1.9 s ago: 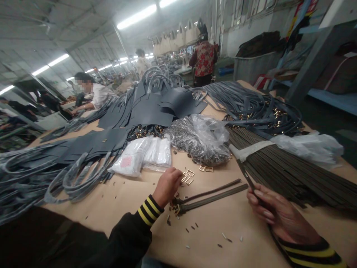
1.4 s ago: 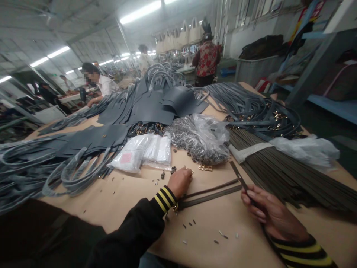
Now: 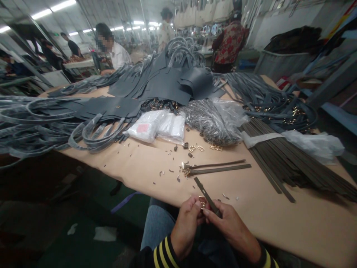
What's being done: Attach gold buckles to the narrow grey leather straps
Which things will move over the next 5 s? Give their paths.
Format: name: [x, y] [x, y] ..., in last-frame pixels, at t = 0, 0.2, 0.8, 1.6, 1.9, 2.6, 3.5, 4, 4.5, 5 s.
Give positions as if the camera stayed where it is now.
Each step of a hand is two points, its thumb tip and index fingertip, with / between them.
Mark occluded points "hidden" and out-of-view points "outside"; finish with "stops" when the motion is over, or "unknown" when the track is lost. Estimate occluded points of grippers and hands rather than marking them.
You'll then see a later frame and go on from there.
narrow grey leather strap: [214, 206] [214, 206] [218, 205] [219, 207] [220, 207] [217, 217] [218, 219] [217, 222] [227, 228] [232, 243]
gold buckle: [202, 204] [204, 204] [210, 215] [206, 210] [206, 210] [206, 220] [205, 220] [204, 221] [204, 220] [209, 225]
left hand: [204, 199]/[209, 205] [205, 201]/[211, 210] [209, 212]/[210, 219] [206, 207]/[202, 212] [207, 208]/[205, 213] [204, 211]/[204, 222] [212, 222]/[209, 228] [205, 215]/[203, 223] [202, 212]/[201, 222] [205, 217]/[205, 229]
right hand: [203, 208]/[206, 216] [204, 207]/[205, 214] [208, 208]/[213, 222] [207, 208]/[212, 217] [207, 207]/[211, 218] [206, 216]/[212, 235] [206, 216]/[211, 238] [203, 218]/[207, 237] [227, 228]/[232, 248] [233, 243]/[232, 261]

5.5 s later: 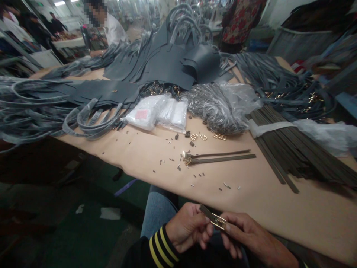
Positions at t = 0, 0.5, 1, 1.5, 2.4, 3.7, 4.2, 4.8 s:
narrow grey leather strap: [224, 228] [215, 215] [215, 215] [216, 214] [223, 221] [214, 221] [217, 216] [220, 217]
gold buckle: [218, 221] [211, 212] [211, 212] [210, 211] [215, 217] [211, 219] [210, 210] [212, 214]
left hand: [214, 216]/[213, 229] [212, 207]/[209, 214] [213, 206]/[210, 213] [214, 207]/[209, 210] [211, 213]/[217, 215] [214, 214]/[206, 213] [210, 215]/[210, 211] [211, 216]/[210, 214]
right hand: [220, 225]/[220, 239] [212, 212]/[213, 227] [209, 212]/[210, 229] [209, 209]/[211, 214] [213, 215]/[215, 217] [209, 215]/[210, 219] [210, 215]/[214, 217] [211, 216]/[212, 215]

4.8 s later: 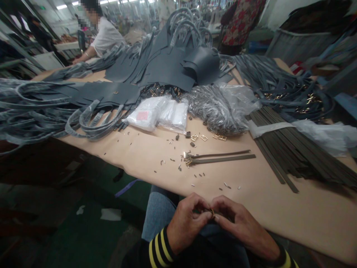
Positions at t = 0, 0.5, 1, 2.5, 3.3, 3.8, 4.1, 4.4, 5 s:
narrow grey leather strap: [220, 216] [221, 219] [221, 221] [222, 227] [214, 216] [218, 218] [218, 226] [217, 229] [217, 229]
gold buckle: [213, 213] [213, 217] [216, 221] [218, 226] [209, 213] [214, 217] [216, 224] [216, 228] [215, 228]
left hand: [211, 215]/[210, 213] [214, 219]/[210, 213] [215, 219]/[211, 214] [210, 225]/[215, 228] [209, 210]/[211, 213] [209, 218]/[222, 213] [214, 224]/[219, 227] [217, 232]/[214, 232] [214, 231]/[211, 231]
right hand: [211, 214]/[212, 214] [216, 218]/[213, 220] [217, 220]/[214, 222] [219, 224]/[222, 228] [212, 211]/[213, 214] [213, 214]/[213, 215] [215, 220]/[215, 221] [213, 224]/[213, 224] [212, 225]/[214, 227]

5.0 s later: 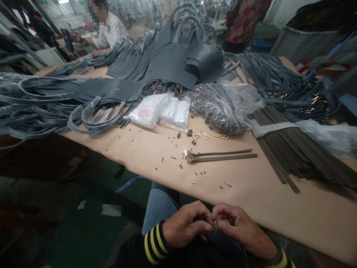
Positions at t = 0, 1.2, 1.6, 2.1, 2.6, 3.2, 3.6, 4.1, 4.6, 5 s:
narrow grey leather strap: [216, 226] [214, 216] [215, 221] [221, 221] [266, 218] [221, 165] [212, 160] [217, 157] [220, 167] [222, 169]
gold buckle: [215, 225] [210, 214] [211, 218] [208, 217] [208, 207] [193, 172] hidden hidden hidden [201, 186]
small grey leather keeper loop: [194, 142] [194, 142] [194, 142] [194, 142] [194, 142] [194, 142] [197, 151] [204, 167] [204, 180] [204, 182]
left hand: [214, 228]/[211, 228] [208, 217]/[208, 214] [212, 232]/[213, 218] [206, 216]/[206, 212] [212, 209]/[208, 213] [195, 171]/[195, 180] [194, 167]/[193, 177] [194, 170]/[193, 180] [199, 180]/[198, 189] [200, 183]/[198, 192]
right hand: [212, 222]/[213, 224] [210, 215]/[213, 216] [214, 222]/[219, 223] [215, 220]/[221, 225] [222, 214]/[217, 218] [196, 163]/[197, 168] [192, 142]/[192, 143] [207, 166]/[212, 172] [209, 181]/[211, 189] [206, 185]/[209, 186]

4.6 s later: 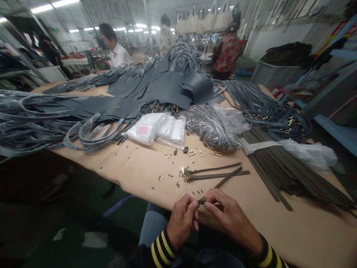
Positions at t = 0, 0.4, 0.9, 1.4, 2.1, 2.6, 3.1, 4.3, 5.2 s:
narrow grey leather strap: [218, 186] [220, 189] [217, 183] [217, 183] [218, 188] [227, 199] [212, 187] [234, 206] [235, 210]
gold buckle: hidden [200, 207] [201, 208] [200, 205] [201, 209] [200, 212] [198, 215] [195, 210] [193, 211]
small grey leather keeper loop: [203, 200] [203, 203] [205, 206] [205, 205] [206, 210] [205, 214] [205, 214] [201, 207] hidden
left hand: [198, 201]/[197, 210] [199, 204]/[197, 214] [201, 206]/[199, 216] [201, 204]/[199, 209] [202, 208]/[200, 214] [203, 215]/[210, 212] [203, 218]/[204, 216] [198, 213]/[195, 212] [201, 211]/[204, 211]
right hand: [208, 201]/[211, 210] [205, 206]/[208, 207] [204, 209]/[202, 213] [209, 209]/[204, 205] [211, 210]/[210, 215] [208, 216]/[210, 222] [206, 211]/[213, 219] [209, 210]/[209, 214] [206, 214]/[202, 219]

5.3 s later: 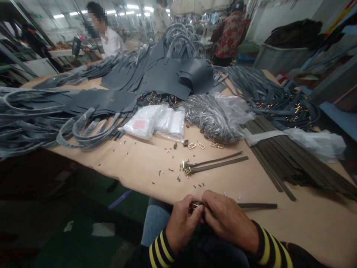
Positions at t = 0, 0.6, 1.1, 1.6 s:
narrow grey leather strap: [238, 205] [228, 216] [224, 220] [221, 217]
left hand: [203, 206]/[205, 206] [204, 207]/[202, 214] [204, 205]/[203, 214] [201, 202]/[201, 211]
right hand: [208, 209]/[205, 214] [223, 220]/[224, 223] [215, 217]/[220, 232] [208, 213]/[215, 228]

